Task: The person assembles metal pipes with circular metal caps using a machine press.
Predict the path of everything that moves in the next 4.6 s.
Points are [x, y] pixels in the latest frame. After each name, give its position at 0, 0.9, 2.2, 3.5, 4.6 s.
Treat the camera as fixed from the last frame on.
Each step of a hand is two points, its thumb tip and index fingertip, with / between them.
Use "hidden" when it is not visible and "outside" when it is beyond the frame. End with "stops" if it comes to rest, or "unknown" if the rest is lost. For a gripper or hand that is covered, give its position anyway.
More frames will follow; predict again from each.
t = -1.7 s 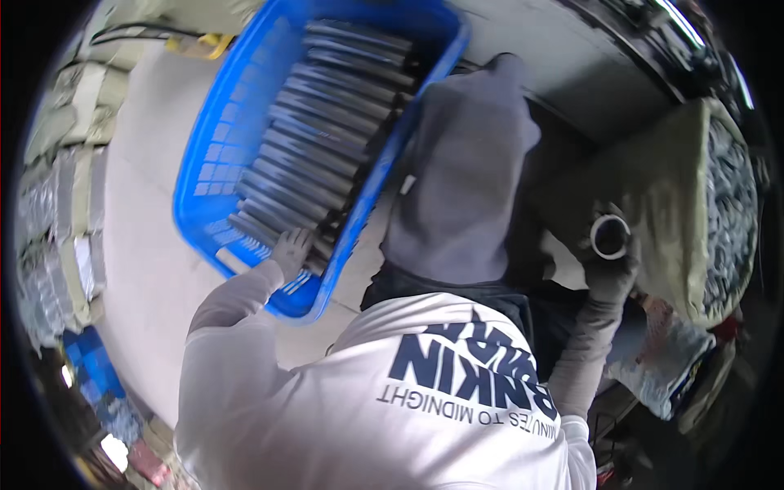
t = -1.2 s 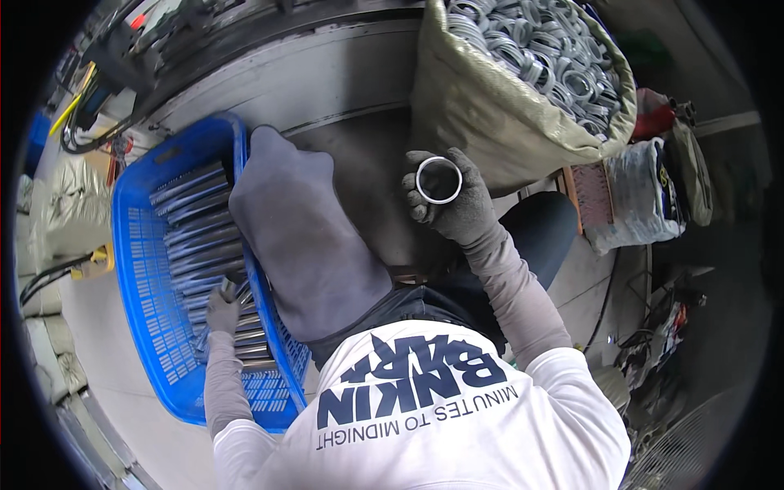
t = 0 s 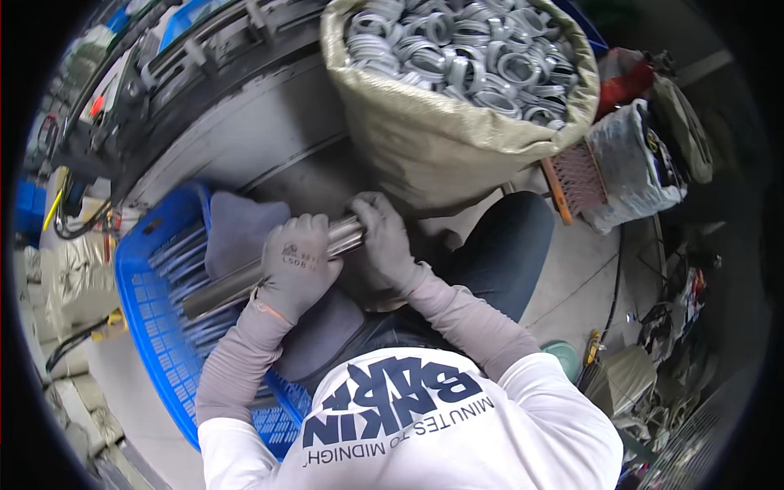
shiny metal pipe: [276, 267] [177, 173] [301, 248] [252, 237] [264, 248]
circular metal cap ring: [364, 228] [217, 290] [209, 303] [200, 312] hidden
circular metal cap ring: hidden hidden [398, 197] [443, 280] hidden
left hand: [331, 257]/[325, 233] [213, 212]/[195, 168] [319, 257]/[309, 224] [261, 260]/[245, 219] [259, 268]/[237, 223]
right hand: [357, 205]/[352, 206] [541, 77]/[552, 39] [400, 173]/[380, 168] [396, 217]/[398, 210] [358, 252]/[356, 249]

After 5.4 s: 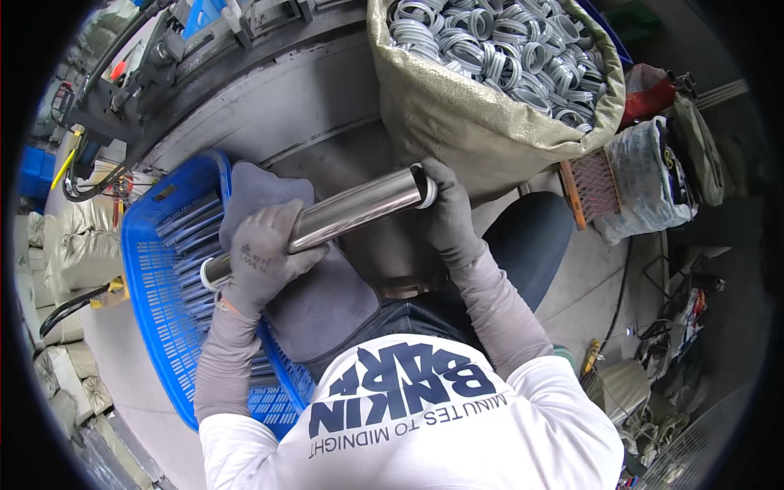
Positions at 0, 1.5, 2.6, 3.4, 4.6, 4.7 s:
shiny metal pipe: [312, 228] [241, 93] hidden hidden outside outside
shiny metal pipe: hidden hidden hidden [242, 325] [302, 237] [303, 236]
circular metal cap ring: [208, 274] [138, 169] hidden hidden [179, 37] [179, 37]
circular metal cap ring: [425, 186] [371, 31] hidden hidden hidden hidden
circular metal cap ring: hidden hidden [425, 194] [406, 185] [400, 198] [397, 198]
left hand: [314, 252]/[300, 207] [253, 109]/[246, 65] [207, 210]/[195, 187] [250, 321]/[238, 306] [346, 234]/[337, 206] [346, 236]/[337, 209]
right hand: [420, 175]/[403, 168] [537, 117]/[541, 105] [425, 200]/[417, 191] [418, 162]/[395, 169] [401, 174]/[383, 174] [398, 176]/[381, 178]

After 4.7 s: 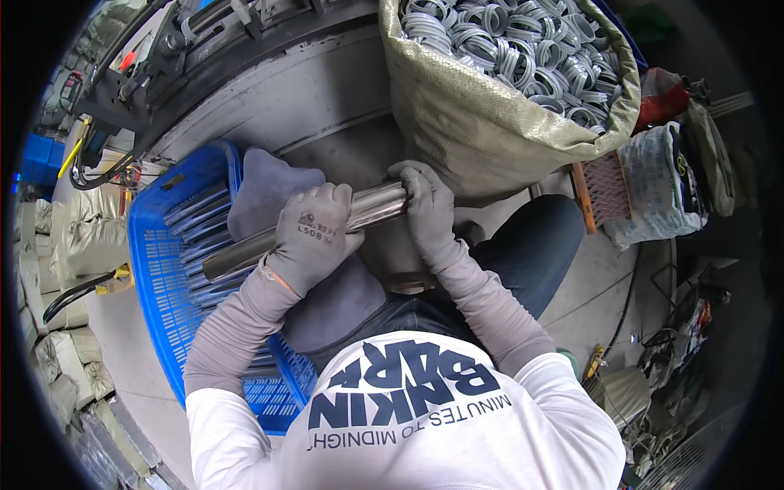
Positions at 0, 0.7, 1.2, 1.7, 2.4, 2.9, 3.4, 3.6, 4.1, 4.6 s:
shiny metal pipe: [309, 230] [303, 175] [327, 193] [317, 220] [320, 230] [325, 229] [311, 227] [316, 234] [245, 93] outside
circular metal cap ring: [405, 195] [445, 199] [214, 279] [217, 286] [215, 278] [220, 276] [214, 270] [214, 279] [140, 176] [174, 29]
circular metal cap ring: hidden hidden [545, 53] [565, 66] [428, 179] [426, 186] [418, 188] [410, 195] [387, 51] outside
circular metal cap ring: hidden hidden hidden hidden hidden hidden hidden hidden [576, 73] [529, 153]
left hand: [353, 231]/[344, 204] [251, 193]/[267, 153] [322, 207]/[308, 161] [330, 234]/[320, 189] [335, 240]/[328, 196] [340, 241]/[335, 194] [346, 238]/[336, 194] [342, 246]/[332, 194] [260, 118]/[260, 70] outside
right hand: [408, 172]/[390, 174] [427, 178]/[426, 166] [535, 53]/[556, 43] [554, 72]/[552, 35] [434, 189]/[416, 158] [421, 174]/[412, 147] [417, 161]/[401, 162] [412, 165]/[397, 167] [551, 88]/[562, 72] [535, 164]/[533, 96]

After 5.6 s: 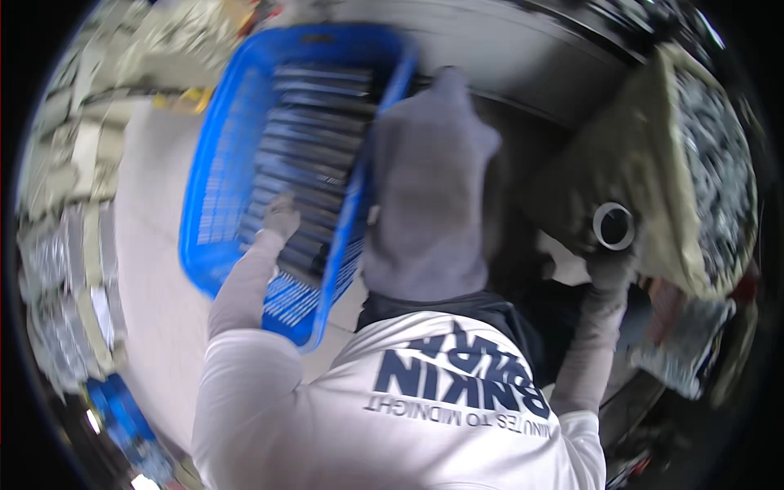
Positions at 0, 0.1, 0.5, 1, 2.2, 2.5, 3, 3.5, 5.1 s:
shiny metal pipe: hidden hidden [286, 277] [277, 273] [497, 208] [502, 205] [482, 200] [510, 156] [515, 200]
circular metal cap ring: [614, 227] [603, 227] [587, 225] [573, 216] [599, 213] [602, 231] [583, 232] [597, 242] [385, 170]
left hand: [294, 212]/[290, 194] [298, 230]/[296, 213] [311, 270]/[316, 253] [308, 272]/[312, 259] [506, 227]/[529, 196] [512, 222]/[533, 189] [507, 227]/[528, 196] [532, 248]/[547, 215] [502, 216]/[522, 180]
right hand: [613, 228]/[613, 199] [627, 220]/[613, 198] [626, 217]/[597, 203] [597, 198]/[559, 184] [590, 211]/[589, 186] [595, 214]/[578, 188] [581, 209]/[563, 195] [593, 222]/[579, 209] [603, 224]/[589, 193]

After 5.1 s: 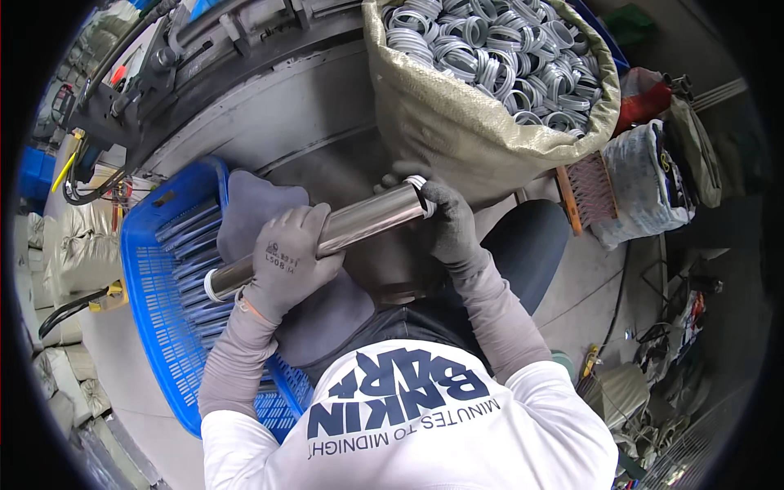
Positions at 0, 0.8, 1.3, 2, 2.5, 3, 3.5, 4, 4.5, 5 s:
shiny metal pipe: [316, 239] [311, 243] [306, 236] [308, 238] [255, 141] outside [222, 21] stops
shiny metal pipe: hidden hidden hidden hidden hidden hidden hidden hidden [262, 384] [228, 336]
circular metal cap ring: [213, 285] [213, 286] [208, 294] [207, 290] [155, 213] [161, 43] [177, 47] stops
circular metal cap ring: [421, 196] [406, 201] [399, 188] [404, 194] [370, 83] outside outside stops
circular metal cap ring: hidden hidden hidden [532, 115] [480, 198] [406, 214] [411, 230] [434, 212] [428, 218] [406, 210]
left hand: [334, 250]/[327, 214] [336, 251]/[327, 211] [311, 252]/[304, 213] [316, 252]/[310, 212] [260, 157]/[252, 115] outside [246, 70]/[248, 38] [253, 337]/[249, 329] [274, 376]/[268, 369] [242, 330]/[234, 328]
right hand: [420, 191]/[393, 176] [408, 177]/[394, 177] [521, 102]/[538, 82] [524, 125]/[540, 116] [499, 206]/[465, 172] [408, 226]/[401, 207] [410, 233]/[399, 221] [433, 194]/[427, 207] [427, 206]/[424, 217] [415, 187]/[384, 187]

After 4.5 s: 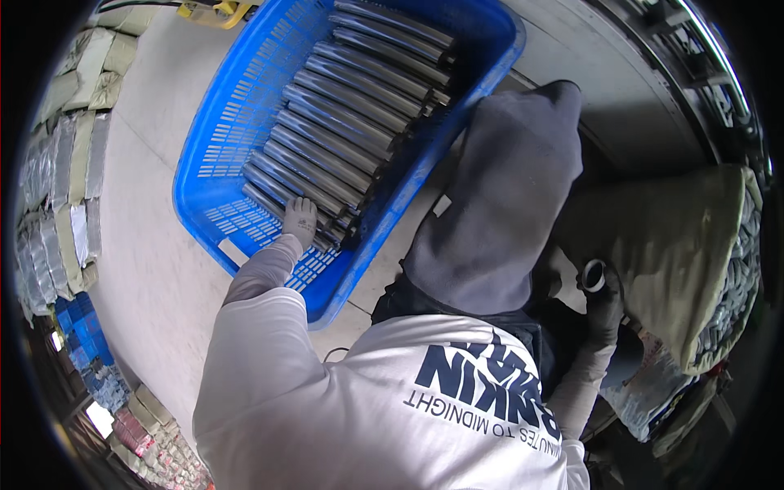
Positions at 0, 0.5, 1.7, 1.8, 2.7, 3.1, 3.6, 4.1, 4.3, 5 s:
shiny metal pipe: [289, 217] [334, 165] [559, 227] [558, 227] [603, 247] [648, 197] [732, 173] [592, 229] [589, 230] [585, 233]
circular metal cap ring: [594, 274] [611, 269] [620, 278] [620, 278] [619, 263] [637, 307] [605, 272] [518, 196] [518, 197] [513, 181]
circular metal cap ring: hidden hidden hidden hidden hidden hidden [715, 317] [699, 331] [685, 332] [645, 279]
left hand: [308, 220]/[308, 209] [355, 173]/[348, 164] [575, 257]/[594, 235] [576, 257]/[594, 237] [587, 277]/[617, 240] [649, 225]/[655, 152] [696, 219]/[702, 203] [581, 243]/[615, 218] [580, 244]/[615, 219] [578, 249]/[608, 226]
right hand: [606, 270]/[590, 268] [630, 265]/[617, 238] [639, 273]/[626, 251] [639, 272]/[625, 249] [663, 320]/[667, 278] [644, 296]/[645, 276] [720, 307]/[724, 308] [698, 352]/[698, 338] [685, 349]/[684, 343] [648, 291]/[650, 275]

